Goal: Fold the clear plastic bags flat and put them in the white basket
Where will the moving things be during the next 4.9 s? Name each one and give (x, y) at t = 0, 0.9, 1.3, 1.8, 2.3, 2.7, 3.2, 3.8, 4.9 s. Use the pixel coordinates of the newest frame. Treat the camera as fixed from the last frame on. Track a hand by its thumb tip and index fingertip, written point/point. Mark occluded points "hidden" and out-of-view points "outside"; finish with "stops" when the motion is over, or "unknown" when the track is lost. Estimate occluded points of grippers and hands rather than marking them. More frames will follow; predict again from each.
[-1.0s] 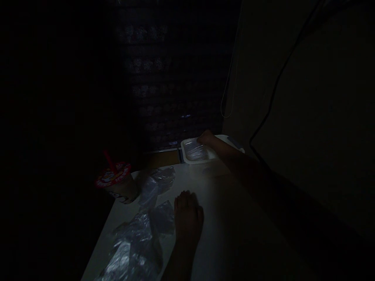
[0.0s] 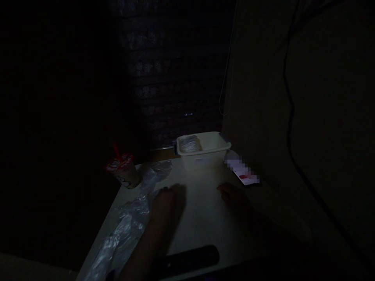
clear plastic bag: (154, 200) (192, 202) (196, 201) (196, 200) (200, 202) (202, 205) (200, 209) (202, 212) (198, 217)
left hand: (175, 195)/(177, 197) (189, 202)/(190, 205) (189, 206)/(190, 209) (178, 203)/(178, 204) (189, 224)/(192, 222) (187, 218)/(193, 208) (196, 225)/(194, 209) (185, 211)/(181, 203) (172, 213)/(174, 195)
right hand: (223, 193)/(215, 191) (197, 209)/(195, 199) (203, 201)/(200, 205) (217, 194)/(216, 202) (221, 190)/(220, 193) (213, 202)/(210, 201) (208, 212)/(205, 208) (226, 226)/(229, 230) (223, 237)/(219, 240)

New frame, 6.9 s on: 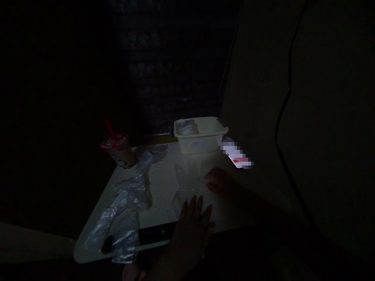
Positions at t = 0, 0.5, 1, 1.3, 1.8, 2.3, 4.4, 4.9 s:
clear plastic bag: (190, 186) (191, 186) (188, 192) (188, 192) (193, 186) (196, 186) (203, 186) (202, 180)
left hand: (214, 227)/(213, 207) (214, 226)/(214, 203) (174, 205)/(177, 192) (182, 197)/(180, 190) (183, 207)/(186, 193) (181, 226)/(190, 203) (222, 244)/(221, 218) (214, 225)/(218, 204)
right hand: (208, 183)/(206, 179) (226, 166)/(226, 162) (191, 213)/(187, 197) (192, 191)/(191, 194) (199, 183)/(198, 186) (204, 179)/(199, 180) (224, 169)/(225, 164) (222, 163)/(223, 160)

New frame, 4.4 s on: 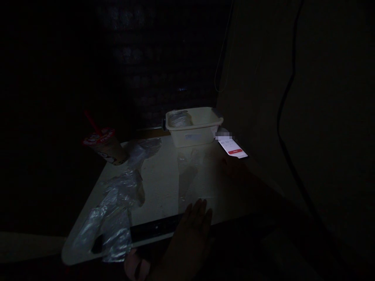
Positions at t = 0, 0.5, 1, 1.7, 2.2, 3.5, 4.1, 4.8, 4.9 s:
clear plastic bag: (196, 180) (195, 174) (193, 169) (196, 171) (196, 184) (202, 190) (201, 188) (203, 181) (203, 182)
left hand: (215, 236)/(214, 211) (208, 219)/(212, 197) (203, 188)/(205, 175) (199, 185)/(201, 172) (173, 213)/(181, 192) (183, 197)/(189, 193) (181, 185)/(184, 185) (194, 192)/(195, 180) (194, 193)/(194, 180)
right hand: (219, 161)/(220, 156) (217, 155)/(218, 152) (204, 160)/(206, 162) (212, 163)/(209, 165) (221, 225)/(214, 216) (223, 191)/(216, 189) (215, 181)/(218, 191) (217, 181)/(215, 179) (218, 182)/(216, 173)

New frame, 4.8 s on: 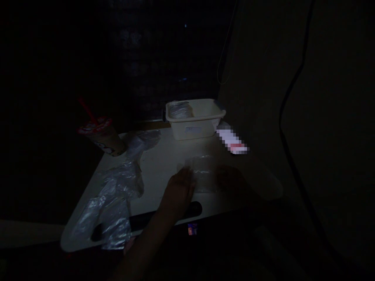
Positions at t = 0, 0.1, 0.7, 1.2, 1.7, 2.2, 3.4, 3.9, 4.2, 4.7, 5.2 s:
clear plastic bag: (203, 174) (202, 175) (198, 175) (198, 176) (198, 175) (199, 176) (194, 176) (197, 177) (197, 177) (198, 174) (210, 175)
left hand: (193, 185)/(194, 173) (193, 186)/(193, 173) (185, 190)/(182, 182) (185, 195)/(183, 183) (187, 194)/(189, 182) (188, 187)/(190, 176) (194, 188)/(189, 171) (195, 189)/(186, 170) (195, 189)/(185, 170) (208, 199)/(212, 190) (202, 187)/(206, 188)
right hand: (217, 174)/(214, 173) (218, 175)/(216, 166) (216, 175)/(215, 167) (216, 175)/(214, 167) (216, 176)/(215, 168) (216, 178)/(215, 168) (196, 185)/(195, 170) (207, 181)/(207, 165) (206, 182)/(207, 166) (220, 166)/(214, 158) (227, 159)/(217, 154)

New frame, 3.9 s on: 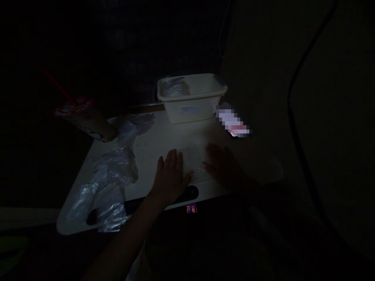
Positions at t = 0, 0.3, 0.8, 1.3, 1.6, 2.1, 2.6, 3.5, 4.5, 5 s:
clear plastic bag: (194, 162) (193, 162) (194, 158) (207, 159) (184, 156) (180, 169) (181, 164) (183, 166) (189, 159) (184, 157)
left hand: (191, 174)/(181, 154) (191, 173)/(181, 154) (204, 183)/(209, 174) (198, 172)/(203, 172) (164, 148)/(168, 150) (171, 158)/(170, 164) (172, 158)/(173, 159) (167, 164)/(171, 163) (176, 169)/(176, 155) (176, 171)/(176, 155)
right hand: (203, 166)/(204, 150) (203, 166)/(204, 150) (218, 150)/(212, 141) (225, 142)/(215, 138) (207, 141)/(190, 145) unknown

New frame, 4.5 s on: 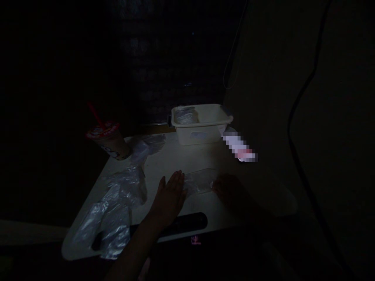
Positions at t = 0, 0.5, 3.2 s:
clear plastic bag: (198, 182) (194, 180) (191, 161)
right hand: (216, 189)/(214, 190) (197, 192)/(190, 176) (204, 150)/(199, 149)

